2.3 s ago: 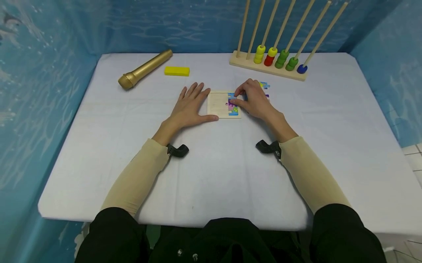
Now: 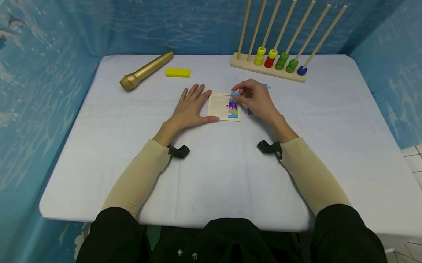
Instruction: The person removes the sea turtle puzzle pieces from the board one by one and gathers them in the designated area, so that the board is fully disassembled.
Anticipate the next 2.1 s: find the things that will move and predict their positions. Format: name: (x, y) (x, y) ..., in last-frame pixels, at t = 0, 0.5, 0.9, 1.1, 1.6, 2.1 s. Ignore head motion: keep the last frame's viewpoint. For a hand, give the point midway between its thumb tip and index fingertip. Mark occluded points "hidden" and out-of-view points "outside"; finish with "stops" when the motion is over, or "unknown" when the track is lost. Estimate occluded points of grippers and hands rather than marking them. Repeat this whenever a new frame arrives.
light blue corner puzzle piece: (235, 94) (261, 83) (281, 86) stops
right hand: (240, 94) (267, 78) (291, 78) (290, 78) (287, 81) (286, 74)

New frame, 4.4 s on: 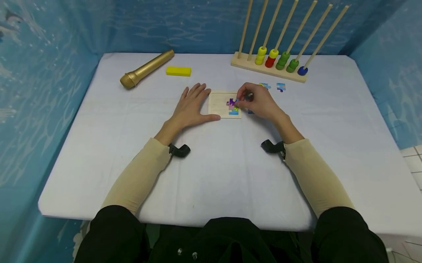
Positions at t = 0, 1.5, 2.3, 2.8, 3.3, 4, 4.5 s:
purple and pink puzzle piece: (232, 102) (234, 98) (272, 96) (282, 96) stops
right hand: (244, 100) (241, 99) (283, 90) (293, 91) (298, 88) (278, 91) (246, 107)

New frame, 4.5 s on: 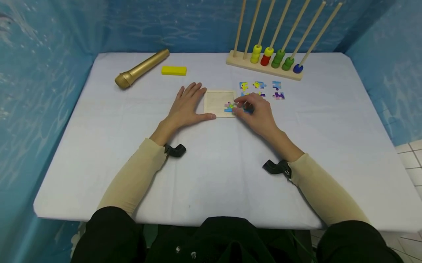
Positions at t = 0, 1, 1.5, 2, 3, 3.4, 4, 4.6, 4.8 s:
blue, green and pink corner puzzle piece: (229, 107) (229, 107) (230, 107) (230, 107) (246, 104) (276, 104) (284, 108) stops
right hand: (242, 105) (238, 109) (239, 108) (237, 105) (251, 99) (283, 97) (286, 105) stops

